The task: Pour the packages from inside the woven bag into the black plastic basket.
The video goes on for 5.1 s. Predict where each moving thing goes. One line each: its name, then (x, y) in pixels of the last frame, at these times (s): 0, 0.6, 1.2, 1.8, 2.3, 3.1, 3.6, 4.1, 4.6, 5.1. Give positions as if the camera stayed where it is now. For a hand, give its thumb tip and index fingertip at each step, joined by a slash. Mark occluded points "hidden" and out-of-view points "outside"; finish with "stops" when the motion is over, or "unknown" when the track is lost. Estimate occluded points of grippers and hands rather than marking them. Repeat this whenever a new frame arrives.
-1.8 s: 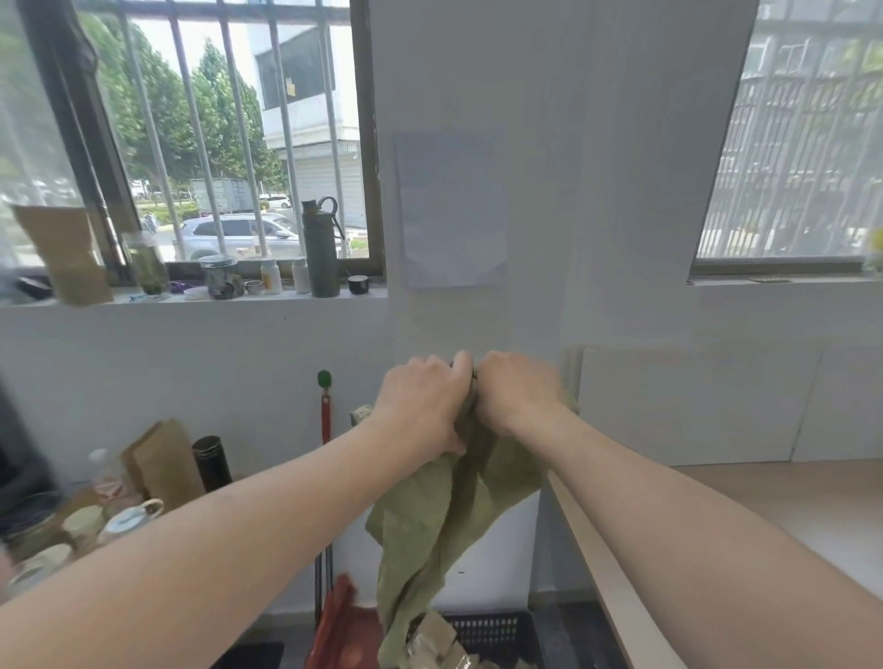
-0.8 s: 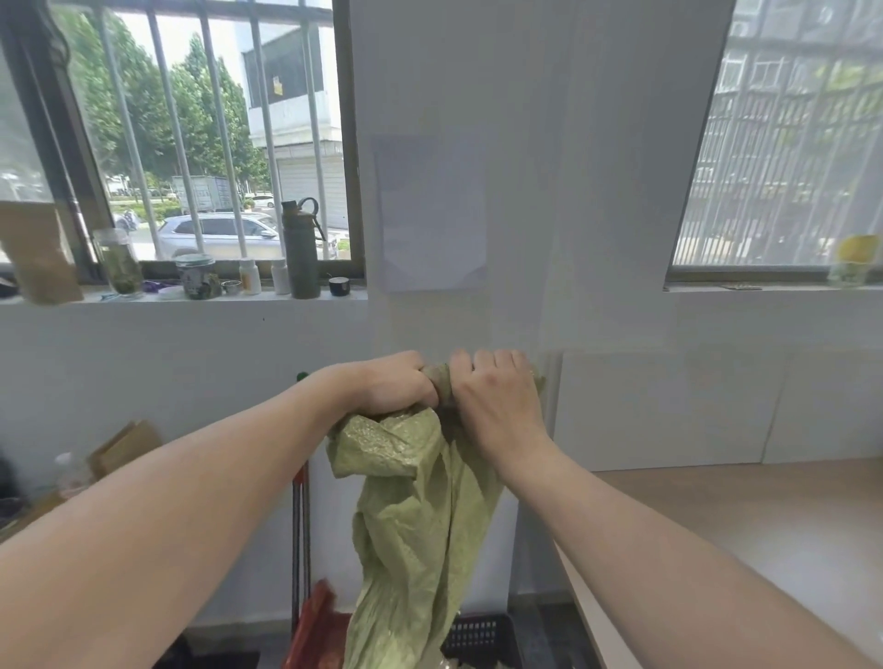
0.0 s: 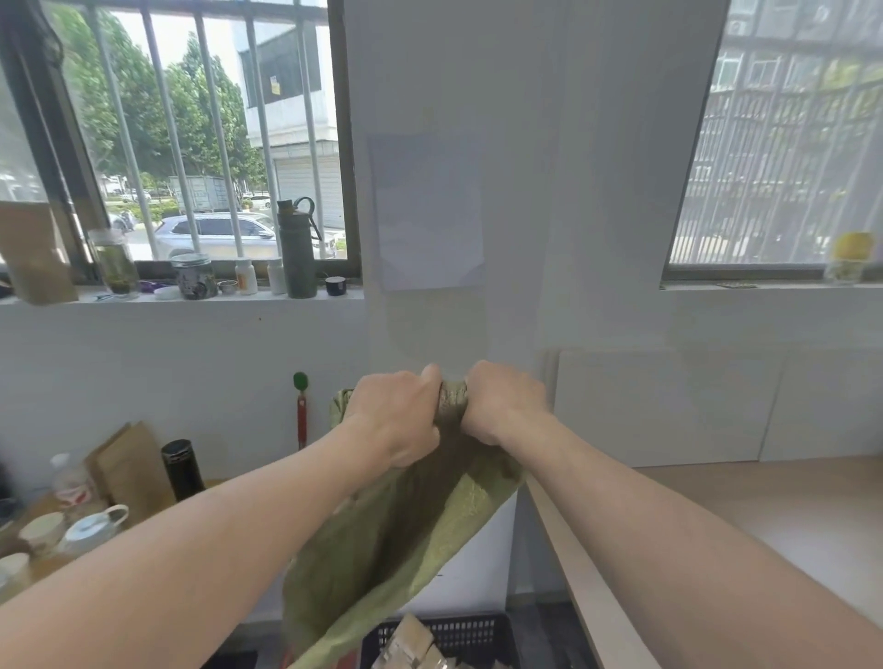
green woven bag: (407, 517) (436, 483) (432, 486) (441, 496) (443, 464) (418, 487) (427, 474) (432, 473) (429, 495) (437, 462)
left hand: (426, 414)/(423, 391) (455, 412)/(444, 400) (418, 400)/(430, 371) (434, 397)/(424, 398) (456, 408)/(441, 404) (416, 379)/(407, 383) (446, 411)/(433, 401) (432, 417)/(432, 377) (430, 405)/(419, 406) (468, 412)/(438, 411)
right hand: (480, 411)/(480, 404) (495, 388)/(483, 381) (472, 387)/(471, 386) (469, 431)/(463, 367) (495, 366)/(485, 372) (458, 418)/(456, 345) (493, 363)/(481, 365) (479, 398)/(477, 402) (469, 404)/(459, 363) (498, 373)/(487, 381)

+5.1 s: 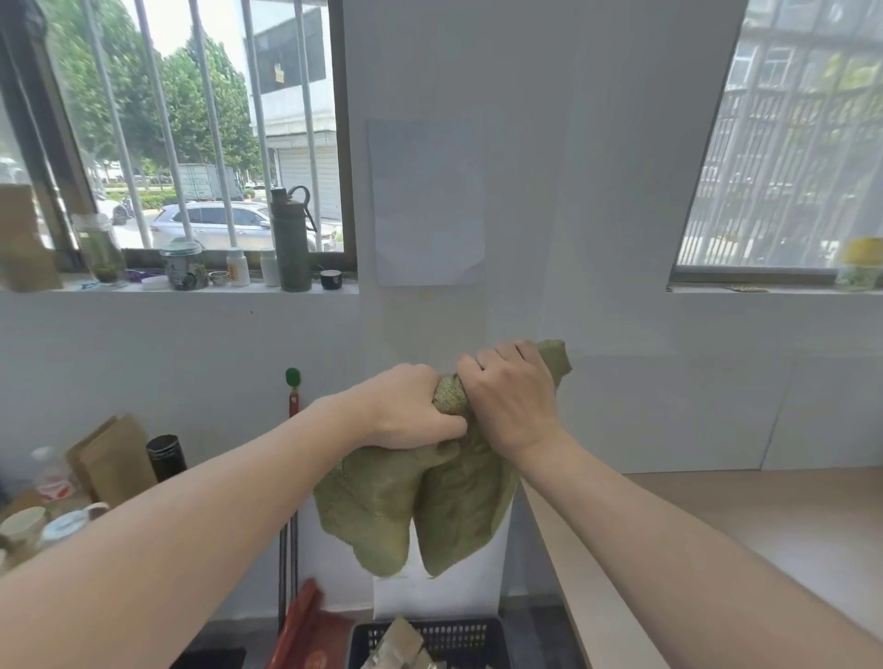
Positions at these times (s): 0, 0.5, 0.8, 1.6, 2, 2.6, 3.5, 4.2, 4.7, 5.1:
green woven bag: (428, 476) (412, 495) (420, 490) (439, 432) (412, 479) (419, 485) (425, 474) (399, 488) (422, 478) (427, 466)
left hand: (462, 423)/(430, 421) (411, 405)/(424, 380) (417, 407)/(418, 395) (448, 429)/(434, 394) (403, 408)/(427, 385) (429, 413)/(427, 399) (412, 417)/(415, 402) (444, 432)/(434, 415) (446, 448)/(445, 353) (424, 406)/(424, 386)
right hand: (496, 380)/(484, 389) (462, 409)/(458, 400) (451, 415)/(453, 371) (476, 401)/(471, 391) (466, 416)/(464, 408) (487, 367)/(474, 357) (483, 416)/(473, 397) (504, 379)/(486, 379) (490, 405)/(489, 395) (476, 418)/(466, 357)

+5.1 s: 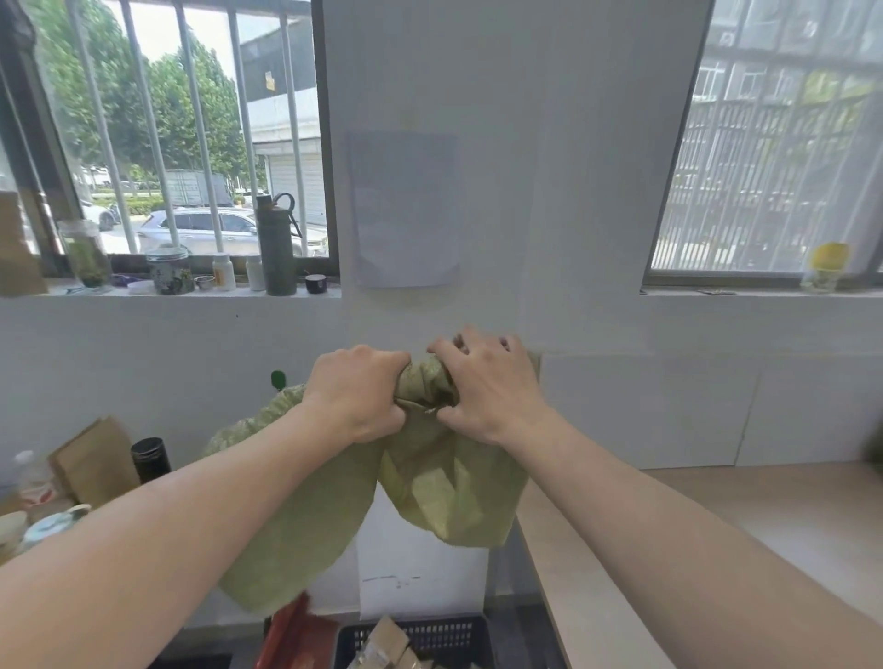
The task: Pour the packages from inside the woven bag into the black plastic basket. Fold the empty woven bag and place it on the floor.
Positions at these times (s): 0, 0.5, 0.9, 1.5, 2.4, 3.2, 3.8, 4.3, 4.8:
green woven bag: (397, 455) (372, 484) (375, 463) (374, 483) (399, 439) (380, 484) (388, 641) outside outside
left hand: (395, 399)/(396, 381) (419, 419)/(411, 408) (407, 438)/(427, 354) (389, 408)/(397, 378) (394, 436)/(406, 395) (371, 519)/(357, 469) (344, 652)/(364, 579) outside outside
right hand: (444, 410)/(435, 354) (474, 392)/(460, 366) (447, 395)/(454, 394) (420, 443)/(432, 351) (458, 422)/(461, 418) (420, 482)/(418, 461) outside outside outside

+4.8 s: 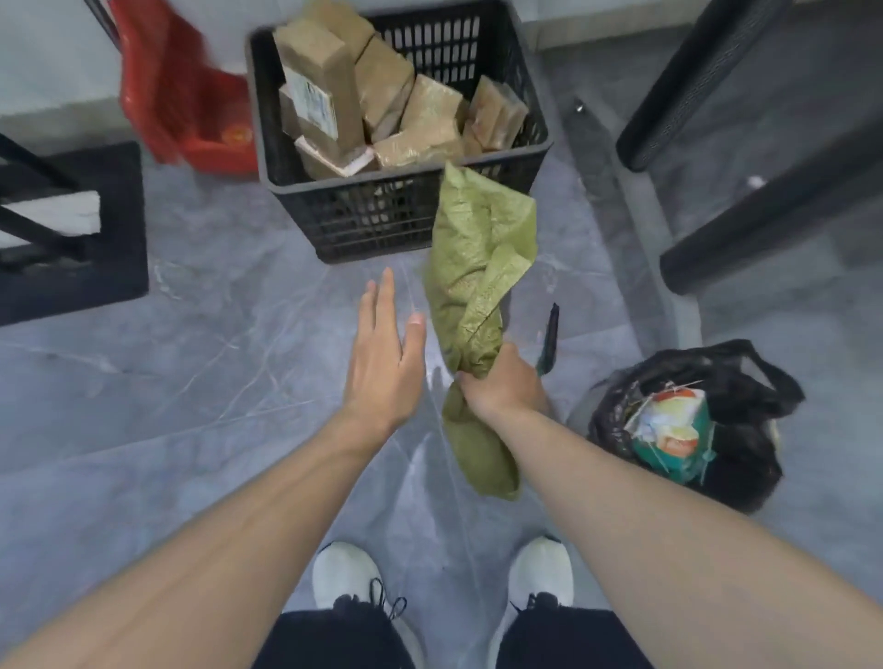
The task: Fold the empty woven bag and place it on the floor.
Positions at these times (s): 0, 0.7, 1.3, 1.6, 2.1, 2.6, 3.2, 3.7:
green woven bag: (476, 324) (479, 344) (494, 346) stops
green and black utility knife: (549, 339) (549, 339) (551, 327) (553, 329) (544, 311) (538, 253) outside hidden
left hand: (411, 311)/(385, 268) (446, 339)/(430, 315) (471, 316)/(450, 292) (479, 325)/(460, 299) (475, 314)/(446, 287) (447, 255)/(410, 239) unknown
right hand: (461, 368)/(496, 361) (463, 377)/(496, 365) (536, 347)/(539, 335) (544, 359)/(553, 343) (530, 341)/(547, 335) (555, 260)/(542, 276) unknown

